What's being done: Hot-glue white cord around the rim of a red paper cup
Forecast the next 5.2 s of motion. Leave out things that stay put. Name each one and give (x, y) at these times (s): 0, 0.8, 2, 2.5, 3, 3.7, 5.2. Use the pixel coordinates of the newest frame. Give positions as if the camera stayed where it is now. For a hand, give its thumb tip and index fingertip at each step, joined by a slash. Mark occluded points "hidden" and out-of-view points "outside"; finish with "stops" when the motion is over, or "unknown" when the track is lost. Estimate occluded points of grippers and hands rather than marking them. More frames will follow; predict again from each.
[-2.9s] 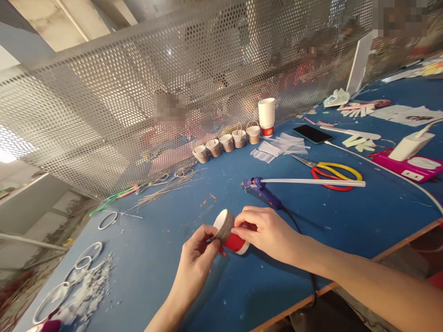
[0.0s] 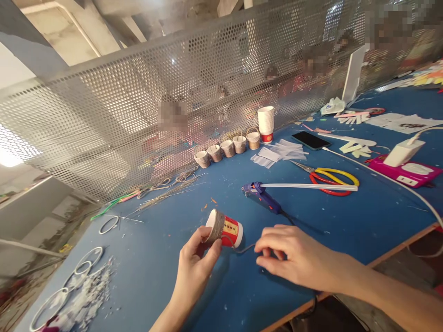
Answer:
long whitish cord: (248, 248) (278, 247) (299, 263) (302, 265) (293, 256) (305, 269) (283, 256)
blue hot glue gun: (261, 195) (261, 195) (257, 227) (259, 228) (259, 222) (258, 230) (261, 220)
right hand: (259, 255)/(259, 256) (256, 204)/(256, 211) (251, 237)/(264, 240) (253, 236)/(266, 242) (253, 230)/(266, 239) (253, 241)/(268, 245) (255, 229)/(272, 236)

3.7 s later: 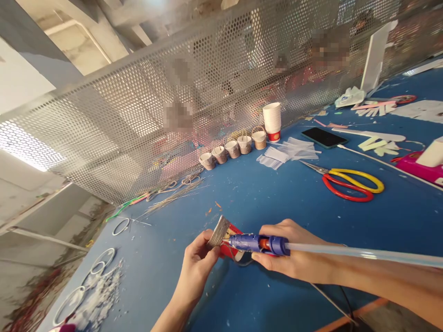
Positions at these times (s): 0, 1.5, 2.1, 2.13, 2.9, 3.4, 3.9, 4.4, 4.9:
red paper cup wrapped with cord: (227, 240) (228, 243) (227, 243) (227, 243) (221, 234) (214, 235) (230, 251) (233, 254) (234, 255)
long whitish cord: (317, 289) (291, 271) (293, 274) (293, 274) (291, 277) (319, 299) (337, 311) (341, 313) (342, 316)
blue hot glue gun: (262, 243) (265, 232) (265, 227) (265, 224) (274, 201) stops
left hand: (220, 245)/(222, 248) (218, 248)/(219, 252) (218, 249)/(219, 250) (218, 249)/(219, 250) (216, 246)/(219, 243) (214, 252)/(217, 253) (224, 252)/(231, 251) (227, 256)/(231, 258) (226, 256)/(228, 262)
right hand: (256, 255)/(273, 259) (259, 241)/(278, 249) (259, 238)/(272, 250) (259, 235)/(273, 249) (282, 217)/(295, 217) (223, 248)/(229, 237) (236, 239)/(238, 246) (238, 239)/(239, 248) (241, 243)/(242, 250)

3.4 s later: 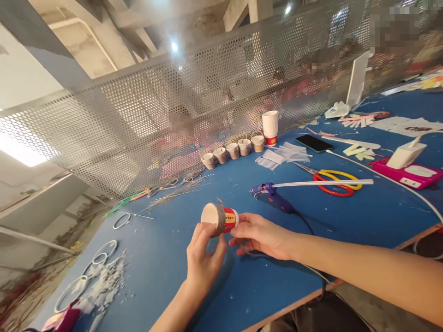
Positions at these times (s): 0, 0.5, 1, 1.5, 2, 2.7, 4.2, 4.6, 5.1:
red paper cup wrapped with cord: (220, 219) (234, 234) (236, 236) (237, 237) (238, 236) (239, 237) (240, 232) (242, 234) (241, 235)
long whitish cord: (308, 267) (322, 274) (325, 275) (326, 277) (326, 278) (325, 275) (307, 261) (320, 271) (323, 274)
left hand: (220, 234)/(223, 235) (229, 235)/(234, 235) (231, 238)/(234, 241) (230, 238)/(232, 244) (232, 238)/(231, 246) (229, 236)/(230, 247) (224, 231)/(232, 233) (235, 238)/(238, 236) (234, 239)/(236, 241)
right hand: (229, 230)/(232, 223) (239, 223)/(240, 230) (241, 224)/(242, 231) (243, 227)/(245, 233) (243, 226)/(244, 230) (243, 224)/(242, 228) (243, 223)/(244, 224) (245, 223)/(245, 229) (245, 224)/(245, 230)

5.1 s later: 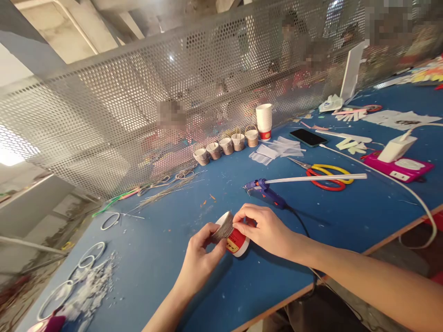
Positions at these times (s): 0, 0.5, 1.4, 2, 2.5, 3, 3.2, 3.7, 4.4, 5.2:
red paper cup wrapped with cord: (233, 235) (223, 224) (222, 221) (218, 218) (220, 220) (220, 219) (221, 219) (222, 219) (223, 220) (225, 222)
long whitish cord: (314, 272) (231, 249) (274, 259) (260, 260) (259, 258) (258, 257) (260, 258) (261, 260) (260, 261) (258, 264)
blue hot glue gun: (265, 190) (265, 190) (257, 189) (260, 214) (256, 223) (253, 228) (253, 231) (256, 233) (254, 241) (258, 237)
left hand: (225, 239)/(228, 241) (216, 231)/(217, 234) (218, 230)/(218, 227) (215, 229)/(218, 225) (217, 228)/(221, 224) (219, 228)/(223, 223) (220, 229)/(224, 223) (221, 229)/(225, 222) (221, 230)/(226, 223) (222, 231)/(227, 226)
right hand: (237, 223)/(237, 229) (242, 286)/(233, 280) (256, 196)/(256, 199) (256, 220)/(259, 223) (253, 227)/(260, 231) (251, 231)/(260, 235) (251, 232)/(259, 236) (254, 235)/(259, 237) (255, 236)/(260, 239) (256, 236)/(264, 239)

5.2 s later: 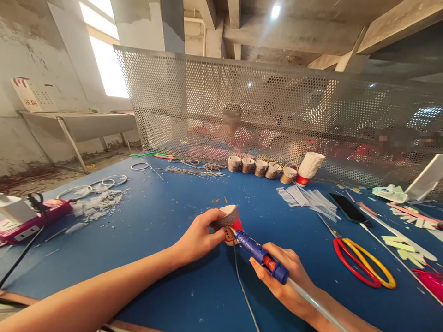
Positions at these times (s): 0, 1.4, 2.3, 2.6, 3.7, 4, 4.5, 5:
long whitish cord: (242, 286) (238, 284) (237, 283) (239, 283) (252, 296) (257, 305) (257, 305) (273, 315)
blue hot glue gun: (262, 256) (275, 244) (277, 239) (270, 253) (273, 220) (279, 224) stops
right hand: (256, 257)/(260, 266) (266, 247)/(270, 265) (267, 242)/(275, 264) (259, 256)/(265, 269) (266, 221)/(266, 221) (291, 250)/(295, 251) (235, 235)/(238, 241) (239, 239)/(240, 238)

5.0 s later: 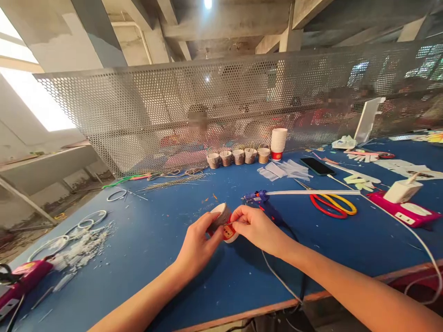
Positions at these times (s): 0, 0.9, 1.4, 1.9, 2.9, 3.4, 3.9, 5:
red paper cup wrapped with cord: (225, 222) (228, 231) (227, 229) (226, 227) (227, 231) (227, 231) (230, 226) (222, 217)
long whitish cord: (274, 273) (283, 278) (283, 277) (284, 277) (286, 274) (284, 273) (286, 272) (267, 263)
left hand: (220, 227)/(226, 222) (222, 231)/(228, 228) (222, 230)/(226, 228) (222, 229)/(225, 230) (221, 228)/(219, 232) (218, 224)/(222, 227) (218, 225)/(221, 233) (219, 221)/(218, 224)
right hand: (233, 226)/(232, 225) (233, 223)/(232, 228) (233, 226)/(233, 230) (233, 225)/(234, 228) (233, 221)/(235, 225) (233, 221)/(233, 225) (235, 219)/(236, 223) (257, 216)/(259, 230)

